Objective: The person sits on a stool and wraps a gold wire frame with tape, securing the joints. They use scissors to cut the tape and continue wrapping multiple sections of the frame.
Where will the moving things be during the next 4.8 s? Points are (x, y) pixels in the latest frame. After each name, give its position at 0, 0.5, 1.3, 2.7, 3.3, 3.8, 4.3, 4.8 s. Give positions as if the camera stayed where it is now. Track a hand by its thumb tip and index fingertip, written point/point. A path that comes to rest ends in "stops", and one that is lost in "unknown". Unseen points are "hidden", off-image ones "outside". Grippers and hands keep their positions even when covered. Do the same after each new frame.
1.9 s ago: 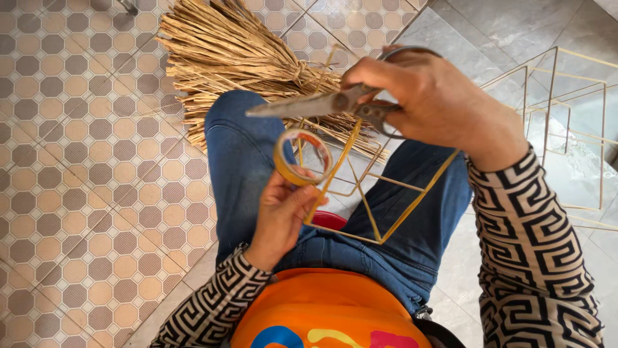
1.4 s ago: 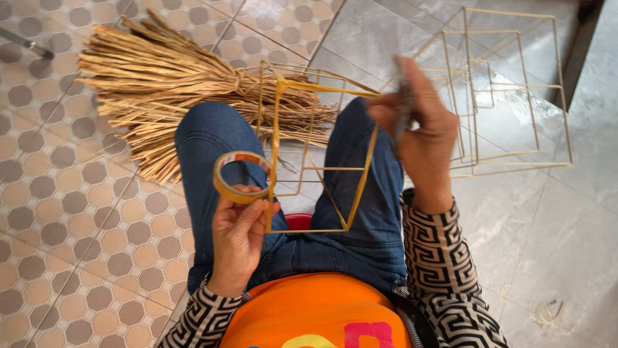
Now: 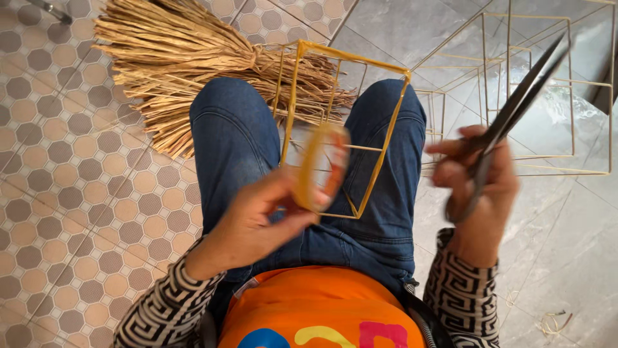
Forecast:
yellow tape roll: (322, 167) (380, 172) (377, 175) (371, 150) (372, 146) (368, 147) (382, 145) (400, 146)
dark metal scissors: (494, 133) (470, 171) (468, 158) (411, 156) (408, 152) (409, 150) (429, 151) (454, 154)
gold wire frame with yellow tape: (338, 130) (338, 130) (338, 130) (298, 142) (307, 137) (295, 132) (301, 136) (304, 135)
left hand: (313, 221)/(320, 199) (309, 140)/(321, 121) (313, 142)/(303, 135) (276, 153)/(273, 114) (339, 157)/(358, 140) (338, 151)/(323, 150) (344, 155)/(345, 140) (388, 141)/(397, 141)
right hand: (447, 167)/(464, 140) (422, 189)/(426, 168) (426, 185)/(422, 153) (382, 170)/(388, 146) (383, 162)/(388, 138) (385, 161)/(390, 137) (399, 164)/(410, 137) (413, 159)/(437, 127)

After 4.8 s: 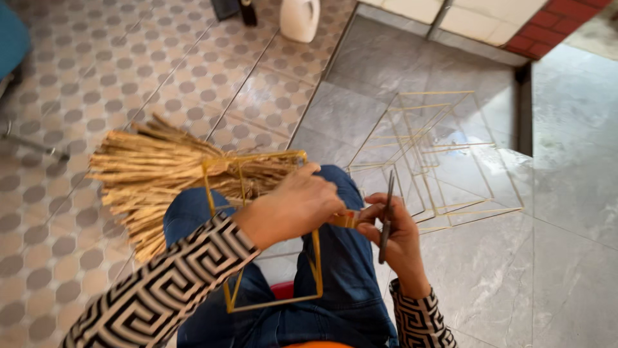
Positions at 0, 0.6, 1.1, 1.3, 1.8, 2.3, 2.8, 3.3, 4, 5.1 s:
yellow tape roll: (344, 218) (354, 214) (360, 214) (360, 213) (367, 204) (236, 107) (119, 217) (140, 225) (302, 310) (283, 228)
dark metal scissors: (387, 217) (361, 297) (341, 268) (340, 268) (337, 255) (341, 220) (338, 276) (347, 177) (387, 261) (358, 205)
gold wire frame with yellow tape: (266, 230) (266, 230) (266, 230) (266, 230) (266, 230) (266, 230) (272, 225) (263, 167) (258, 166) (259, 163)
left hand: (333, 217)/(341, 215) (343, 211)/(339, 211) (334, 210)/(343, 211) (336, 210)/(345, 210) (341, 210)/(350, 207) (245, 151)/(238, 141) (136, 248)/(130, 236) (156, 260)/(150, 248) outside/(253, 333) (218, 226)/(215, 216)
right hand: (358, 227)/(369, 199) (346, 330)/(343, 292) (324, 287)/(322, 265) (322, 286)/(319, 266) (321, 263)/(316, 257) (321, 224)/(328, 214) (314, 276)/(311, 253) (325, 198)/(316, 184) (352, 289)/(353, 228) (326, 230)/(324, 199)

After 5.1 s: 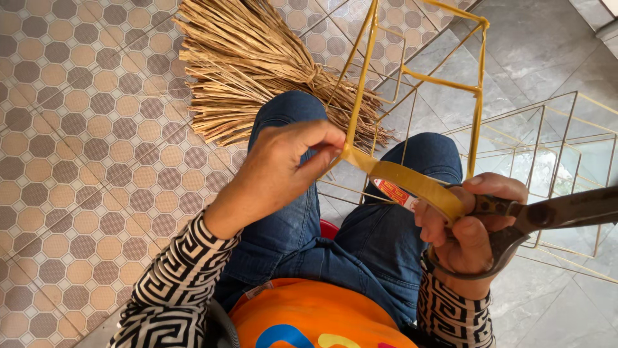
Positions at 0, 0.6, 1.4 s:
yellow tape roll: (415, 191) (521, 235) (493, 212)
dark metal scissors: (536, 217) outside (538, 220)
left hand: (338, 151)/(342, 139) (339, 161)/(343, 172) (366, 160)/(375, 150)
right hand: (473, 221)/(478, 184) (555, 259)/(590, 217) (487, 213)/(503, 188)

